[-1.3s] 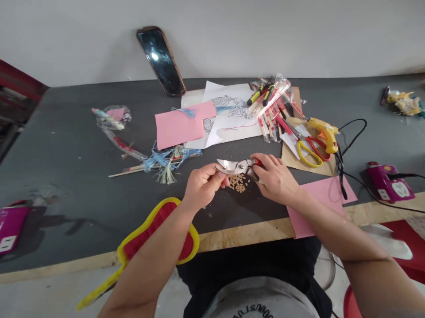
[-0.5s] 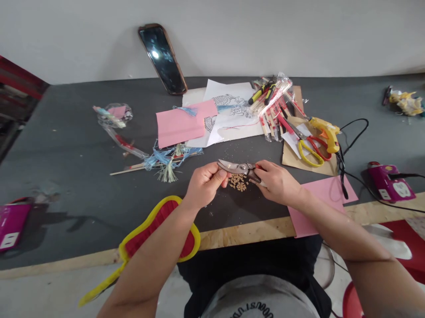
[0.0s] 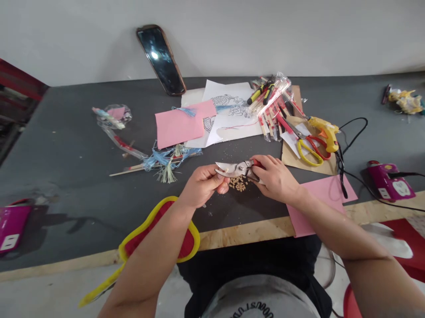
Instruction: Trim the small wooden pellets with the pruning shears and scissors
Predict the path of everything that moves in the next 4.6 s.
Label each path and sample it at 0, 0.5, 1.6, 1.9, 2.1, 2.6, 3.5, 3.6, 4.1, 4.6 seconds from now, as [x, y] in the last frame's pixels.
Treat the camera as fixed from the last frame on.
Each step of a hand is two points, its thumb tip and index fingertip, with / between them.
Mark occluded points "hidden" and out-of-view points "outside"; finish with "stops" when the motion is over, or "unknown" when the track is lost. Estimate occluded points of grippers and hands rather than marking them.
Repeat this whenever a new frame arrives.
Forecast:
red-handled pruning shears: [244, 168] [244, 170] [244, 165] [244, 166] [245, 167] [257, 151] hidden hidden hidden [261, 150]
short wooden stick piece: [220, 173] [219, 173] [220, 168] [220, 169] [221, 170] [225, 165] [132, 138] [135, 143] [142, 145] [161, 145]
left hand: [228, 176]/[226, 183] [229, 176]/[225, 183] [227, 169]/[226, 181] [227, 170]/[226, 182] [227, 170]/[225, 184] [226, 164]/[227, 169] [132, 133]/[145, 139] [130, 136]/[149, 143] [134, 142]/[157, 152] [157, 138]/[169, 147]
right hand: [253, 177]/[252, 174] [250, 178]/[254, 179] [256, 176]/[253, 172] [248, 176]/[251, 174] [249, 175]/[254, 176] [259, 164]/[264, 162] [161, 120]/[149, 119] [137, 112]/[132, 114] [116, 101]/[112, 100] [140, 107]/[139, 112]

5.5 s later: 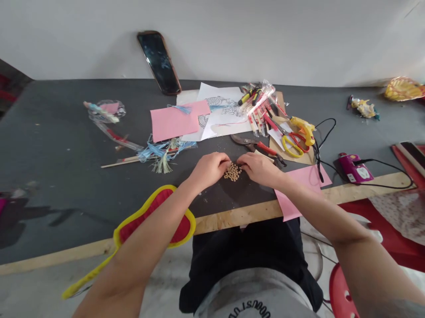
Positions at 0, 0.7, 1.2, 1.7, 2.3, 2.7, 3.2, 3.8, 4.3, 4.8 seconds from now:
short wooden stick piece: hidden [223, 152] [223, 155] [220, 150] [219, 150] [220, 150] [230, 158] [231, 162] stops
left hand: [229, 163]/[231, 167] [226, 154]/[225, 154] [224, 156]/[227, 151] [222, 152]/[223, 148] [222, 151]/[224, 147] [224, 151]/[224, 148] [232, 158]/[232, 159] [234, 161]/[233, 164] stops
right hand: [244, 166]/[236, 167] [242, 155]/[236, 159] [238, 169]/[233, 171] [227, 168]/[221, 168] [227, 166]/[222, 167] [227, 166]/[226, 170] [236, 155]/[235, 158] [233, 157]/[234, 162] [233, 160]/[232, 162] [235, 162]/[230, 160]

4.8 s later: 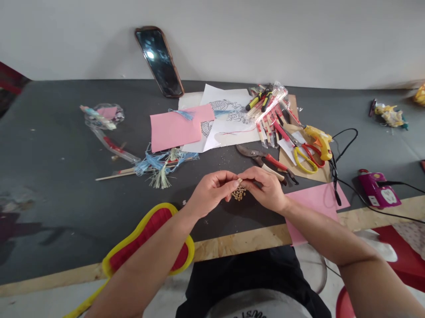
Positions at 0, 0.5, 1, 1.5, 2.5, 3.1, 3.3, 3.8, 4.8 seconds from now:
red-handled pruning shears: [258, 156] [258, 156] [258, 156] [258, 156] [258, 156] [258, 156] [260, 157] [267, 141] [248, 163]
short wooden stick piece: [238, 182] [238, 184] [238, 184] [238, 185] [233, 176] [230, 169] [229, 168] [224, 165] [221, 164]
left hand: [241, 182]/[240, 184] [241, 185]/[239, 187] [240, 186]/[239, 188] [239, 186]/[237, 190] [235, 178]/[235, 181] [232, 172]/[232, 171] [231, 171]/[230, 169] [228, 168]/[227, 166] [224, 164]/[224, 165]
right hand: [242, 182]/[237, 180] [240, 184]/[236, 183] [240, 185]/[237, 183] [239, 186]/[237, 184] [245, 179]/[239, 181] [260, 170]/[255, 170] [268, 166]/[268, 165] [267, 156]/[273, 161] [266, 177]/[254, 167]

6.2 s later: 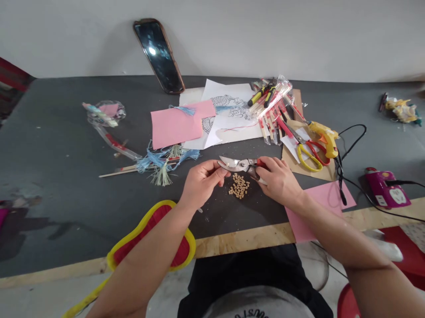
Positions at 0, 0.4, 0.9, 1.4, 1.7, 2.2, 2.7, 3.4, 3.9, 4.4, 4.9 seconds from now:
short wooden stick piece: [223, 168] [223, 166] [221, 171] [222, 169] [223, 168] [223, 167] [222, 170] [222, 170] [221, 170] [221, 169] [224, 177]
left hand: [229, 167]/[227, 174] [228, 166]/[228, 174] [231, 173]/[229, 179] [229, 169]/[229, 175] [230, 168]/[230, 172] [227, 167]/[227, 172] [229, 170]/[229, 177] [229, 169]/[231, 176] [229, 171]/[232, 173] [228, 170]/[228, 175] [233, 180]/[234, 182]

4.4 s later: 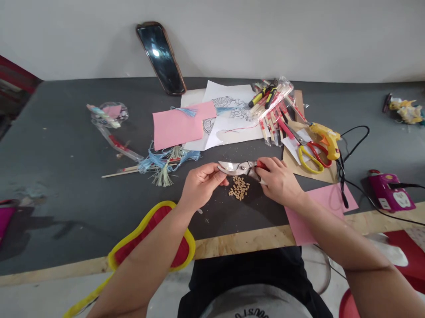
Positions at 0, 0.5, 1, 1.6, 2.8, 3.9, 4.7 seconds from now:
short wooden stick piece: [221, 170] [224, 179] [223, 170] [224, 176] stops
left hand: [228, 172]/[229, 177] [233, 182]/[234, 184] [228, 170]/[229, 178] [232, 179]/[233, 183] stops
right hand: [264, 177]/[255, 174] [264, 179]/[255, 178] [262, 177]/[256, 175] [261, 179]/[257, 179] [254, 179]/[257, 180] [265, 181]/[255, 176] [256, 179]/[256, 180]

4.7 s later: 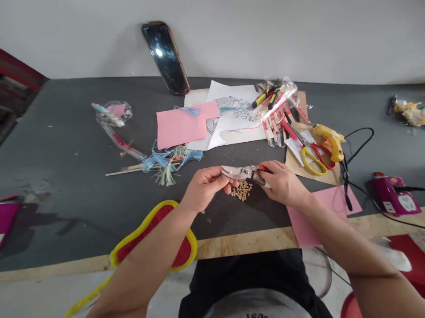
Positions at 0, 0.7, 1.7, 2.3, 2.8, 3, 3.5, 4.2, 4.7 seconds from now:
left hand: [233, 177]/[236, 181] [231, 171]/[232, 171] [232, 172]/[234, 181] stops
right hand: [259, 179]/[258, 181] [264, 176]/[258, 174] [263, 177]/[259, 177] [265, 176]/[259, 175] [264, 178]/[255, 173] [265, 178]/[255, 173] [267, 177]/[258, 172] [264, 179]/[255, 175] [266, 180]/[259, 180]

